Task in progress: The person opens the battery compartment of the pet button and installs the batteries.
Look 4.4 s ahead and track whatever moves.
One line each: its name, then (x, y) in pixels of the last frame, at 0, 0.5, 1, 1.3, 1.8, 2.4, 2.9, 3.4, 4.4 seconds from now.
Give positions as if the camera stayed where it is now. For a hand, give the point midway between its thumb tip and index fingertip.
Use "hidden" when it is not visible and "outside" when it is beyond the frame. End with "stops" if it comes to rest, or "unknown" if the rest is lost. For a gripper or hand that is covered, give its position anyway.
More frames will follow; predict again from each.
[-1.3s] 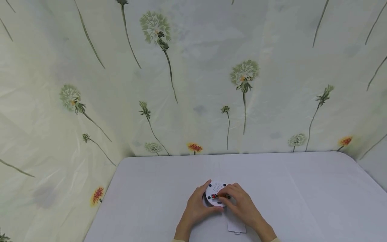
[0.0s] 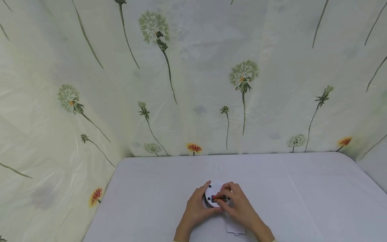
right hand: (223, 197) (222, 185) (221, 185) (221, 185) (221, 186) (221, 187) (222, 187) (227, 184) (238, 219)

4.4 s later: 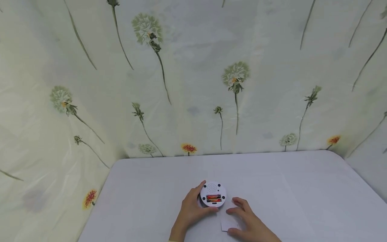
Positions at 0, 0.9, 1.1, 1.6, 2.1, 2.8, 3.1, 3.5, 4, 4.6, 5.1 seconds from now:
white battery cover: (230, 226) (230, 228) (230, 226) (231, 219) (233, 214) (230, 207) (227, 203) (224, 200) (220, 199) (215, 198) (214, 198)
right hand: (232, 217) (234, 227) (235, 224) (236, 217) (237, 212) (234, 205) (232, 202) (230, 199) (226, 198) (221, 198) (220, 198)

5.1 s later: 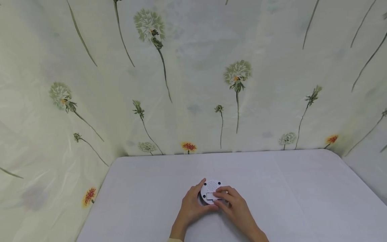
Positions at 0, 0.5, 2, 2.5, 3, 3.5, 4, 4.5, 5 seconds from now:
right hand: (221, 196) (221, 196) (225, 185) (225, 185) (225, 186) (225, 185) (225, 186) (225, 186) (231, 184)

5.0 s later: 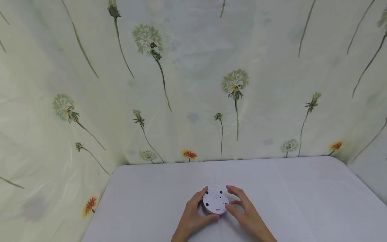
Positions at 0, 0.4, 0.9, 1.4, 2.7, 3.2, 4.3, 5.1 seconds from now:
right hand: (232, 193) (230, 201) (226, 205) (228, 199) (230, 198) (231, 197) (232, 199) (230, 200)

